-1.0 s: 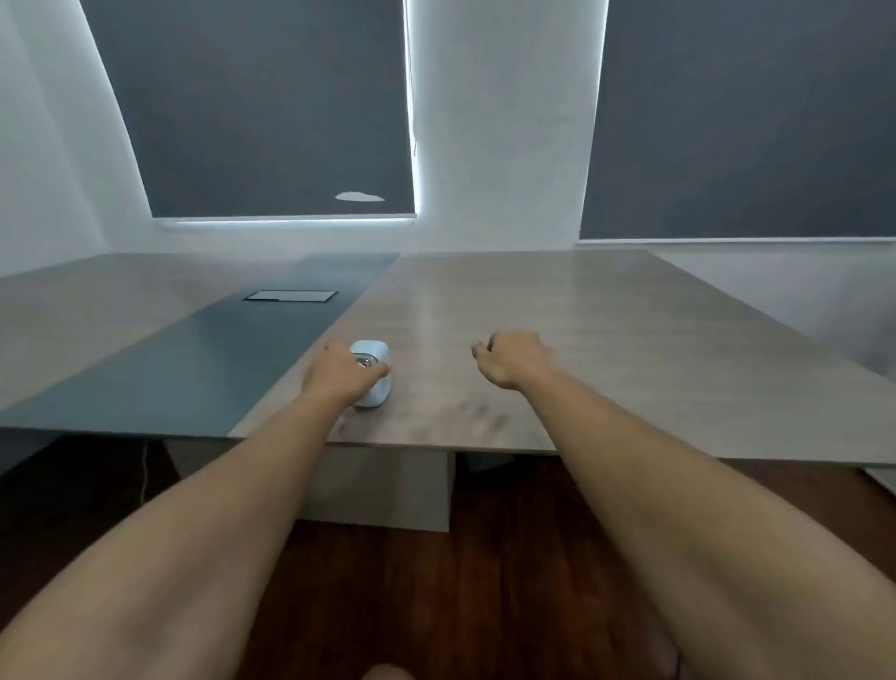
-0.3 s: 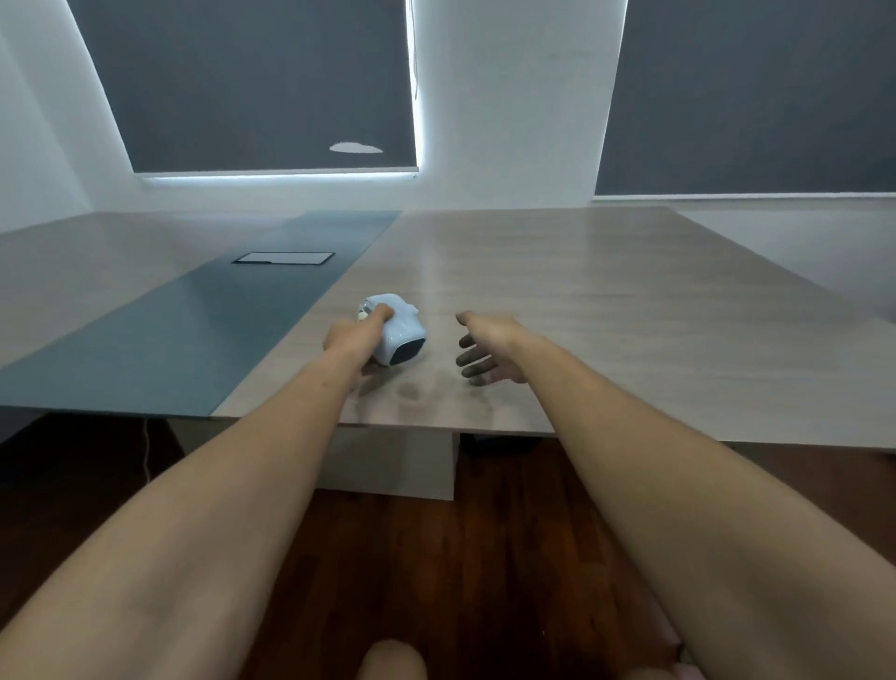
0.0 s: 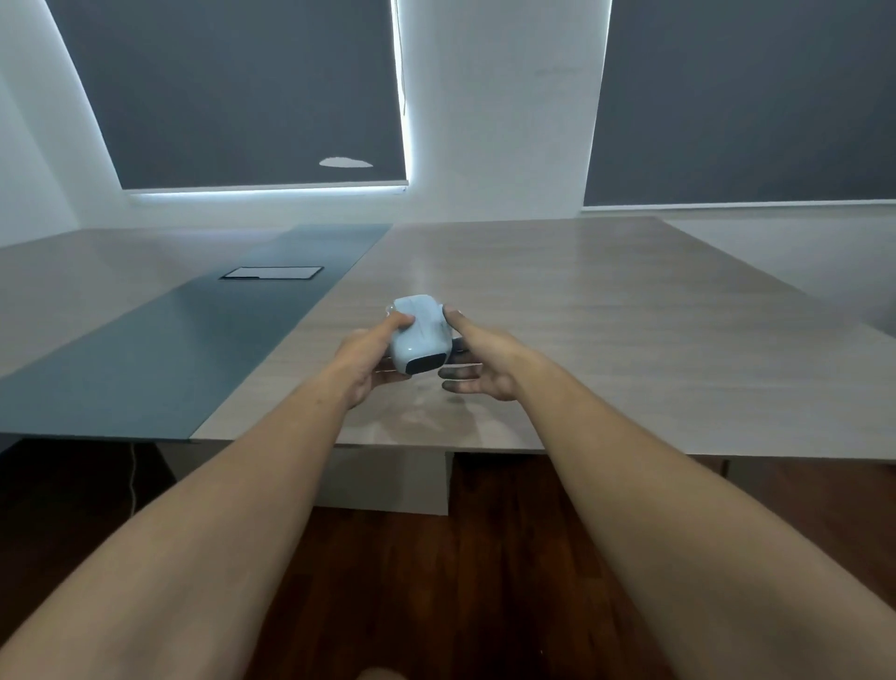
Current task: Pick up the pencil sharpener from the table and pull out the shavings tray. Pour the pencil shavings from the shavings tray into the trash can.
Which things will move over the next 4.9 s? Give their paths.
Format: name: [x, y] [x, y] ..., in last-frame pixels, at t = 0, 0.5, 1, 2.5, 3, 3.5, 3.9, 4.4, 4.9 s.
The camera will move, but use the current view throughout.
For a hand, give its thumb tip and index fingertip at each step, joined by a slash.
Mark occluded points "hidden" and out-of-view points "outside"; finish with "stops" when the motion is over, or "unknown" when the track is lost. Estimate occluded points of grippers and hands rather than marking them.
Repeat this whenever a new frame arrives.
light blue pencil sharpener: [420, 334] [446, 331] [459, 342] [448, 340] stops
translucent blue shavings tray: hidden [484, 343] [529, 352] outside outside outside outside outside outside
left hand: [412, 321]/[415, 333] [440, 323]/[438, 332] [459, 342]/[438, 329] [863, 462]/[833, 452] outside outside outside outside outside
right hand: [439, 311]/[437, 352] [482, 320]/[481, 341] [539, 335]/[544, 347] outside outside outside outside outside outside

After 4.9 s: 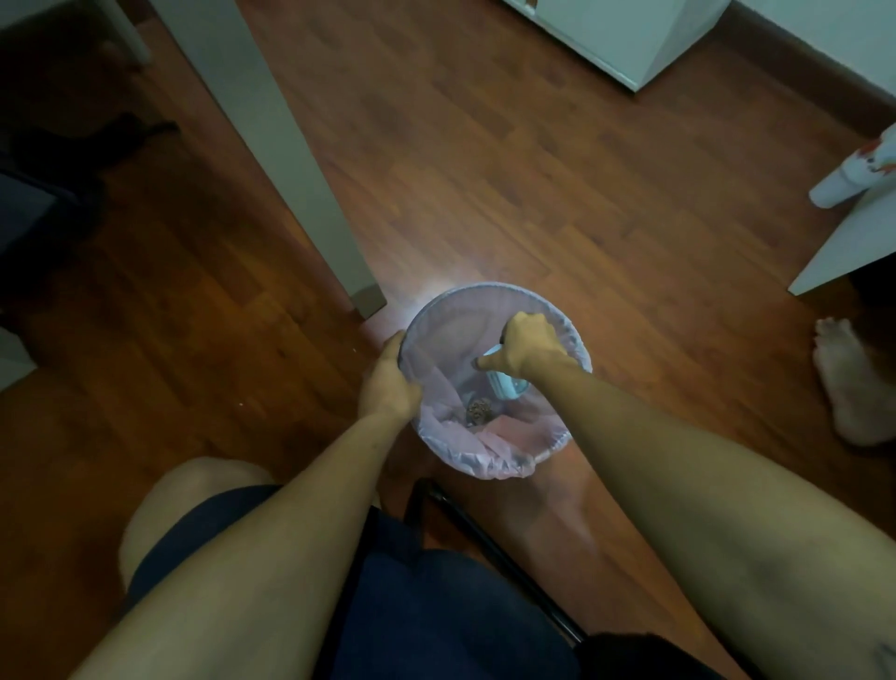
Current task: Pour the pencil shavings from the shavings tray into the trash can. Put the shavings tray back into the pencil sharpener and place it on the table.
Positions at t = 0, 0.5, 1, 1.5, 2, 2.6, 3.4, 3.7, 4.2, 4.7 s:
translucent blue shavings tray: [505, 374] [493, 320] outside hidden hidden hidden hidden hidden hidden hidden
left hand: [418, 378]/[401, 332] [392, 289]/[370, 275] outside unknown
right hand: [473, 366]/[509, 357] [442, 291]/[492, 291] unknown

